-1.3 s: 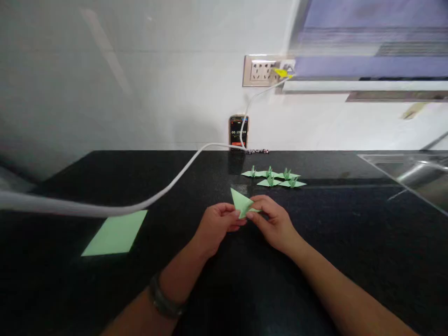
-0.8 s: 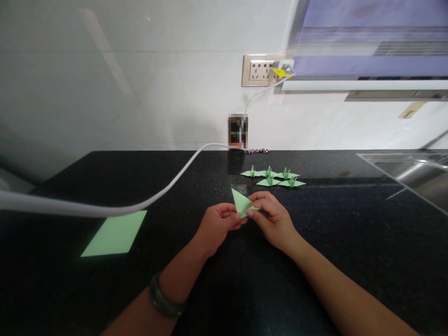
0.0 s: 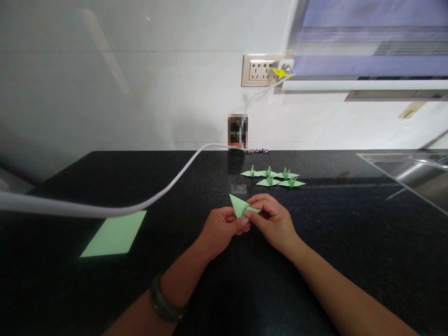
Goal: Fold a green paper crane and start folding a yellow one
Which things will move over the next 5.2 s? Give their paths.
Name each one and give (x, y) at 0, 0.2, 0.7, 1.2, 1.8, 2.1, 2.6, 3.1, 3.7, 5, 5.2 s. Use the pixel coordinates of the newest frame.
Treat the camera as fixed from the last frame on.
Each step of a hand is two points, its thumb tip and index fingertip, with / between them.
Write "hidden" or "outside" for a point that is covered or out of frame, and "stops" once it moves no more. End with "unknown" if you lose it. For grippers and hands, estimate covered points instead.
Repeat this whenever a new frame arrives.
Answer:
left hand: (250, 220)/(250, 217) (249, 219)/(249, 216) (249, 219)/(248, 216) (248, 218)/(248, 218) (248, 218)/(248, 219) (245, 211)/(249, 221) (250, 218)/(249, 224) (250, 220)/(250, 227) (247, 216)/(248, 224) (250, 222)/(248, 235) (247, 219)/(246, 230)
right hand: (249, 212)/(248, 214) (251, 208)/(251, 208) (252, 207)/(253, 211) (252, 208)/(252, 211) (251, 208)/(252, 208) (249, 210)/(250, 216) (251, 207)/(251, 213) (250, 208)/(251, 215) (244, 215)/(244, 217) (258, 202)/(256, 209) (257, 207)/(254, 207)

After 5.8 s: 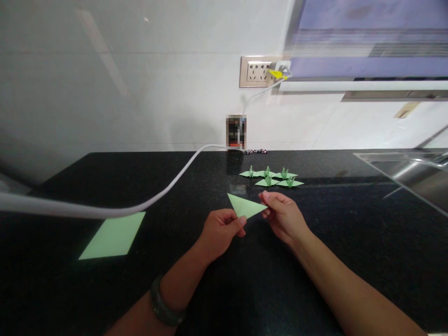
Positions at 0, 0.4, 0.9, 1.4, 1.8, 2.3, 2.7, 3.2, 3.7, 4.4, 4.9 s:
folded green origami paper: (245, 206) (257, 218) (257, 226) (242, 206) (244, 214) (244, 212) (244, 213) (244, 213) (246, 212) (251, 224) (252, 224)
left hand: (246, 218)/(245, 230) (250, 221)/(249, 235) (249, 224)/(244, 240) (237, 206)/(237, 214) (237, 206)/(240, 220) (236, 206)/(240, 217) (237, 206)/(240, 219) (237, 206)/(240, 219) (236, 205)/(239, 217) (244, 211)/(246, 226) (244, 213)/(246, 227)
right hand: (264, 194)/(261, 199) (249, 222)/(249, 224) (262, 197)/(263, 203) (251, 209)/(251, 218) (249, 216)/(245, 217) (250, 211)/(245, 216) (249, 213)/(245, 216) (249, 215)/(244, 216) (249, 216)/(246, 214) (249, 222)/(250, 222) (253, 226)/(243, 217)

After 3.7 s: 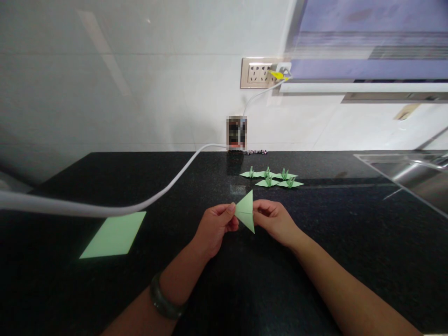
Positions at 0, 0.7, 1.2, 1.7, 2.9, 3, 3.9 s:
folded green origami paper: (246, 212) (251, 224) (252, 224) (243, 207) (251, 206) (252, 205) (249, 208)
left hand: (236, 205)/(239, 217) (244, 211)/(246, 227) (244, 214)/(246, 227) (233, 204)/(237, 208) (250, 220)/(248, 222) (252, 220)/(248, 215) (249, 218)/(246, 227)
right hand: (249, 216)/(246, 214) (249, 222)/(250, 222) (253, 226)/(243, 218) (248, 212)/(244, 213) (247, 214)/(246, 212) (249, 213)/(247, 212) (247, 217)/(246, 216)

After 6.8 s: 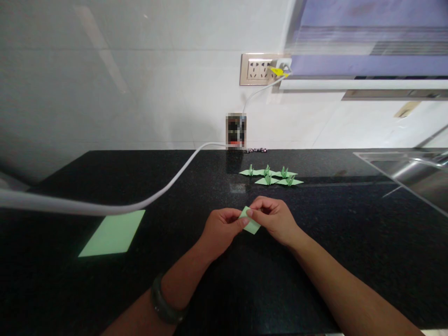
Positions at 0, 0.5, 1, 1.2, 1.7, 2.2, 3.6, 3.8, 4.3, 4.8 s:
folded green origami paper: (250, 220) (252, 227) (250, 229) (249, 228) (253, 222) (249, 225) (246, 221) (245, 210) (239, 208) (235, 204)
left hand: (250, 220)/(251, 221) (250, 223)/(250, 228) (253, 227)/(249, 237) (252, 226)/(248, 235) (254, 229)/(253, 237) (256, 233)/(251, 241) (253, 252)/(246, 225) (243, 221)/(233, 197) (235, 204)/(239, 203) (230, 199)/(235, 198)
right hand: (249, 211)/(249, 215) (246, 218)/(247, 220) (245, 219)/(246, 222) (245, 218)/(246, 221) (249, 208)/(251, 211) (247, 213)/(248, 218) (250, 218)/(251, 221) (251, 207)/(254, 210) (247, 207)/(251, 204) (249, 207)/(242, 196)

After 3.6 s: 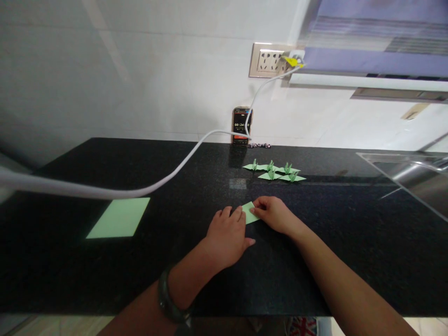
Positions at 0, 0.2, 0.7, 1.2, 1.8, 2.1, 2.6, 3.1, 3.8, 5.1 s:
folded green origami paper: (249, 213) (249, 202) (243, 199) (240, 195) (241, 196) (243, 197) (243, 199) (241, 202) (241, 202) (239, 207)
left hand: (255, 241)/(249, 216) (247, 212)/(237, 188) (241, 195)/(244, 195) (236, 190)/(240, 189) (237, 190)/(242, 190) (237, 191)/(243, 192) (237, 191)/(243, 194) (237, 192)/(240, 199) (238, 193)/(242, 194) (239, 195)/(240, 200)
right hand: (253, 210)/(254, 213) (255, 199)/(257, 203) (252, 199)/(255, 196) (254, 199)/(248, 188) (252, 199)/(247, 193) (253, 199)/(244, 190) (253, 201)/(244, 188) (252, 209)/(239, 199) (249, 203)/(242, 194) (248, 214)/(237, 204)

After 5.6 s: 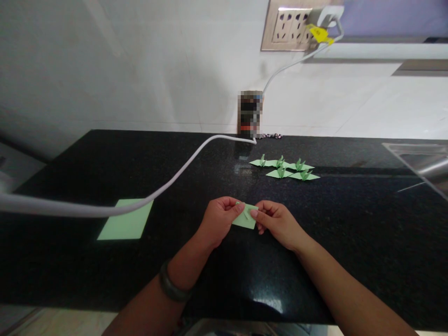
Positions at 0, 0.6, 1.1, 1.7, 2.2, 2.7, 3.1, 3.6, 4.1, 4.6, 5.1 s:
folded green origami paper: (245, 217) (246, 219) (246, 221) (247, 218) (255, 210) (247, 208) (244, 207) (245, 207) (248, 205) stops
left hand: (246, 205)/(245, 208) (248, 207)/(246, 210) (251, 209)/(245, 215) (249, 206)/(245, 209) (253, 212)/(246, 214) (247, 206)/(251, 211) (244, 204)/(248, 208) (244, 203)/(248, 207) (247, 207)/(253, 206) (251, 208)/(256, 212) (251, 213)/(255, 217)
right hand: (252, 212)/(254, 218) (252, 216)/(254, 222) (251, 217)/(256, 225) (250, 220)/(257, 227) (261, 203)/(259, 210) (261, 207)/(260, 201) (256, 217)/(259, 212) (257, 215)/(256, 209) (256, 211)/(251, 211) (257, 208)/(256, 211) (256, 209)/(256, 211)

